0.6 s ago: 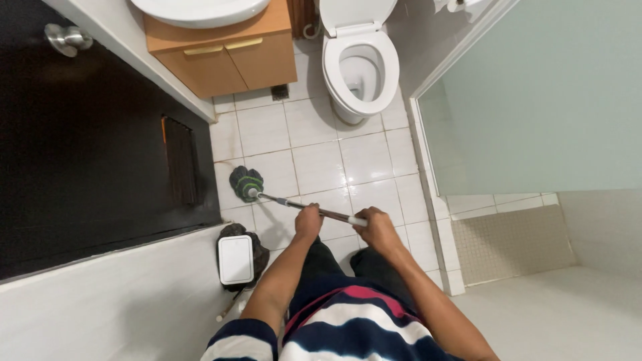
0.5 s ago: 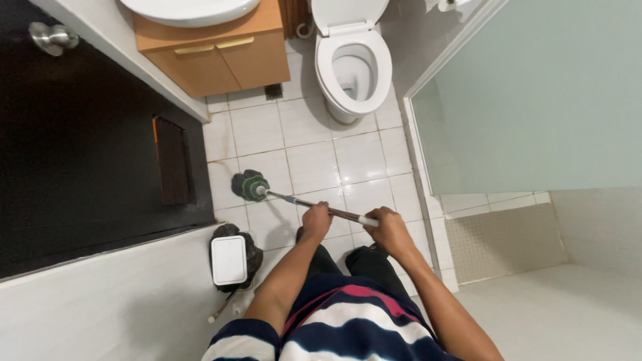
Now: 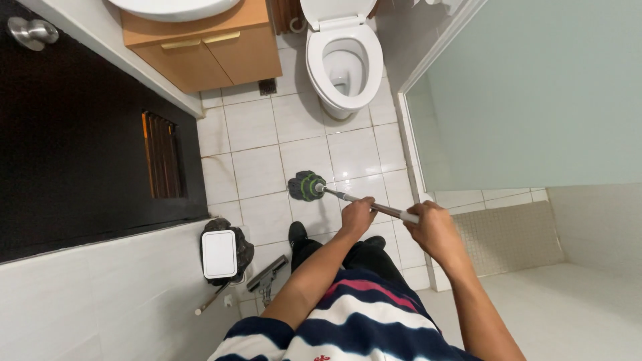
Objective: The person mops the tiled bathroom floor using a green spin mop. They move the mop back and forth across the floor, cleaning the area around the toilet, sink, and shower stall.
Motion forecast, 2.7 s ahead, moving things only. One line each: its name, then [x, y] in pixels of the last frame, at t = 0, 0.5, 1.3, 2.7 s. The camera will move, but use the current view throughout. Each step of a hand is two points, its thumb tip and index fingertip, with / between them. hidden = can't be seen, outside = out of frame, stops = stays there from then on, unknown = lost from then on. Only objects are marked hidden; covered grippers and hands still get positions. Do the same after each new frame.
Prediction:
green spin mop with metal handle: [341, 196] [303, 196] [252, 188] [253, 186]
left hand: [376, 211]/[374, 203] [331, 209]/[330, 204] [291, 195]/[290, 192] [285, 195]/[287, 195]
right hand: [407, 224]/[409, 213] [350, 218]/[351, 208] [318, 201]/[319, 192] [311, 201]/[316, 194]

